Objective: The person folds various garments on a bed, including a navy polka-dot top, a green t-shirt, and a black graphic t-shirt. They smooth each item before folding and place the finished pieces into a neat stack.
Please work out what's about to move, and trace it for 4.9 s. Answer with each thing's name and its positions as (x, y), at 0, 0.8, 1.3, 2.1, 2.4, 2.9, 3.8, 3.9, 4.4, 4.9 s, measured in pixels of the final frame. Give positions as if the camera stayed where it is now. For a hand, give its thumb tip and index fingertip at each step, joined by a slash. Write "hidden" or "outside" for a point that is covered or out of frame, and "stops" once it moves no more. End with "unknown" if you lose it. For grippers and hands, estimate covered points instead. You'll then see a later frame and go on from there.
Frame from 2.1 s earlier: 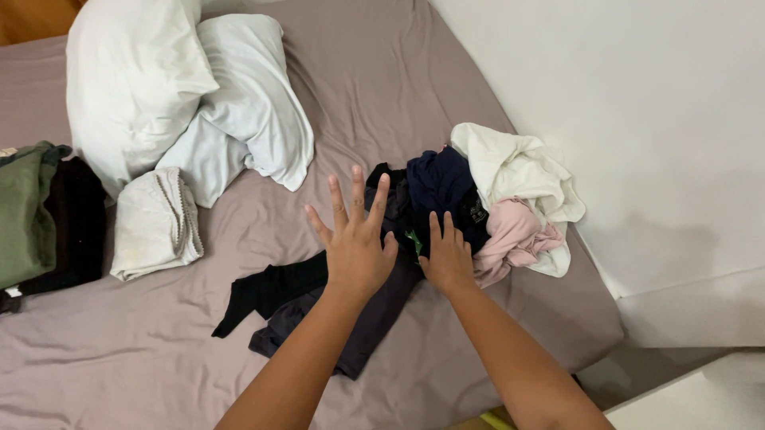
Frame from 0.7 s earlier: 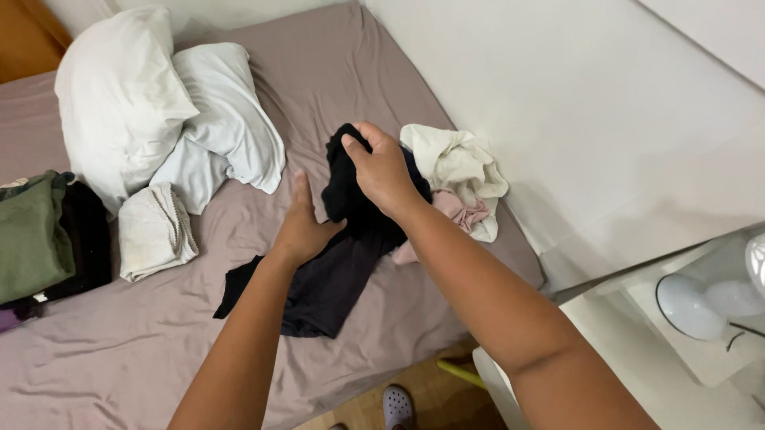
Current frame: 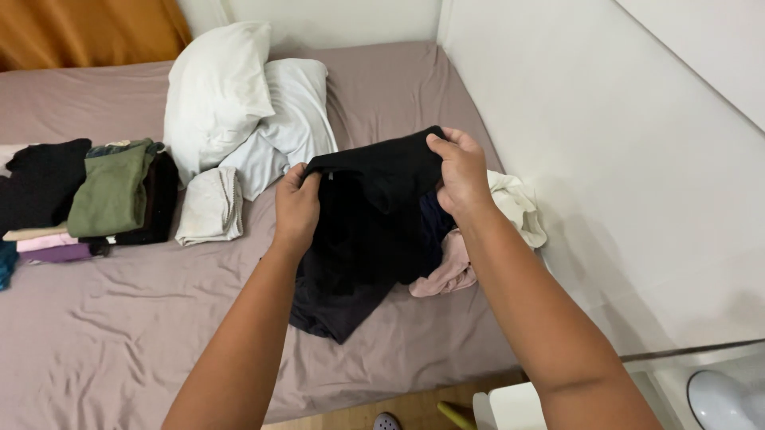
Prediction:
black graphic t-shirt: (371, 215) (309, 234) (252, 225) (178, 229) (187, 228) (207, 208) (158, 205) (135, 204) (90, 237) (95, 267)
left hand: (319, 172)/(325, 176) (288, 169)/(296, 180) (208, 166)/(211, 166) (167, 186)/(165, 156) (201, 187)/(210, 189) (129, 121)/(137, 113) (37, 154)/(32, 147) (34, 195)/(24, 163) outside outside
right hand: (429, 133)/(427, 127) (340, 196)/(342, 149) (286, 154)/(284, 143) (216, 195)/(224, 193) (187, 188)/(197, 168) (265, 225)/(264, 216) (256, 160)/(264, 155) (255, 143)/(263, 141) (197, 186)/(199, 187) (196, 231)/(214, 225)

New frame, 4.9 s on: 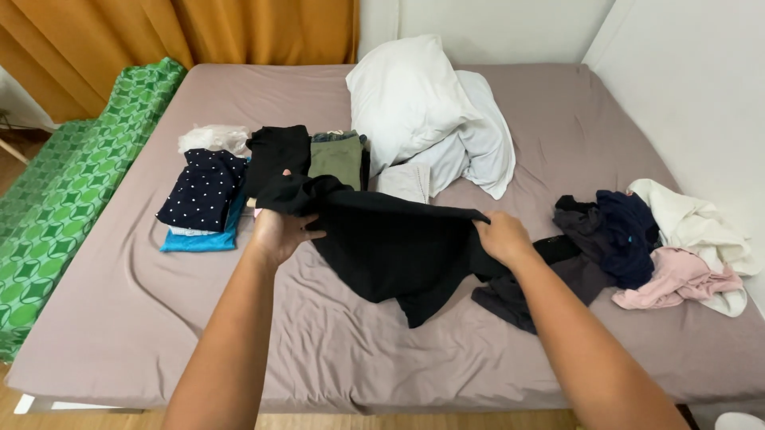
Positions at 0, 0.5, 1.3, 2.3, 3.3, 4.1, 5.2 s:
black graphic t-shirt: (388, 245) (362, 216) (331, 299) (353, 310) (355, 291) (353, 302) (363, 304)
left hand: (280, 180)/(294, 175) (262, 161)/(272, 151) (260, 331)/(273, 321) (264, 366)/(271, 356) (259, 290)/(265, 300) (286, 332)/(278, 307) (300, 299)/(293, 308)
right hand: (474, 224)/(480, 221) (457, 190)/(449, 173) (394, 342)/(397, 331) (449, 364)/(439, 354) (461, 292)/(460, 293) (346, 314)/(344, 306) (341, 319)/(337, 308)

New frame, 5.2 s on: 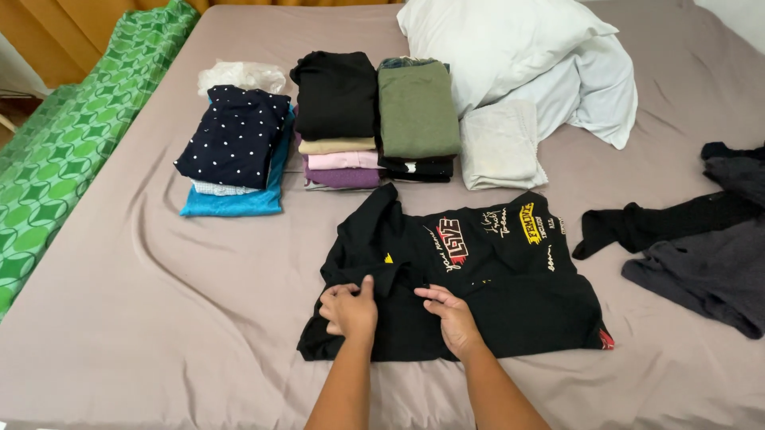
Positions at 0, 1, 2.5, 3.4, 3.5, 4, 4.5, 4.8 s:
black graphic t-shirt: (454, 284) (448, 276) (446, 295) (457, 312) (455, 311) (459, 308) stops
left hand: (370, 280)/(359, 292) (389, 290)/(381, 223) (373, 271)/(374, 247) (369, 353)/(371, 342) (379, 356)/(384, 341) (364, 289)/(348, 300) (412, 309)/(404, 281) (432, 323)/(400, 274)
right hand: (425, 304)/(417, 291) (504, 265)/(515, 226) (536, 247)/(534, 237) (484, 326)/(480, 318) (424, 367)/(424, 334) (425, 291)/(423, 296) (526, 279)/(548, 260) (560, 288)/(582, 269)

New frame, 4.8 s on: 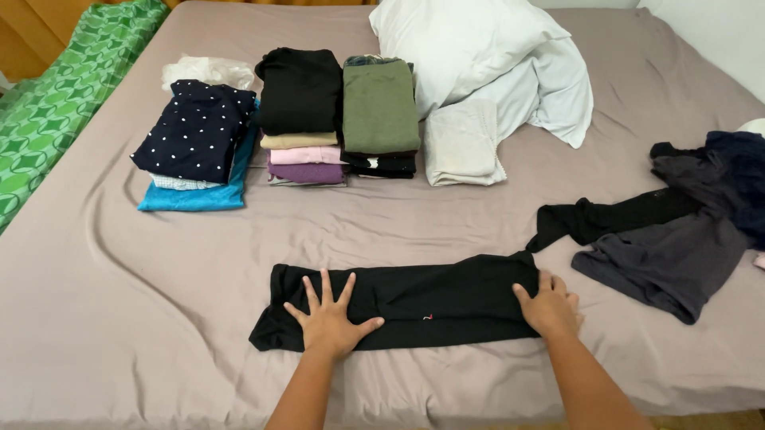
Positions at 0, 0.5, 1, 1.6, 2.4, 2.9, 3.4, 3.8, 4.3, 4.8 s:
black graphic t-shirt: (412, 306) (377, 308) (346, 308) (332, 306) (364, 279) (580, 245) (611, 181) (474, 92) (426, 82) (412, 87)
left hand: (382, 323)/(353, 274) (301, 283)/(314, 274) (304, 290)/(271, 273) (311, 321)/(312, 305) (314, 211)/(367, 205) (534, 183)/(593, 176) (582, 117)/(605, 134) (435, 71)/(441, 73) (398, 54)/(405, 55) (388, 78)/(392, 73)
right hand: (513, 288)/(535, 269) (467, 280)/(464, 268) (302, 328)/(310, 286) (372, 295)/(373, 283) (364, 256)/(384, 212) (633, 156)/(564, 180) (665, 112)/(628, 96) (525, 36)/(517, 13) (475, 38)/(476, 13) (451, 64)/(464, 2)

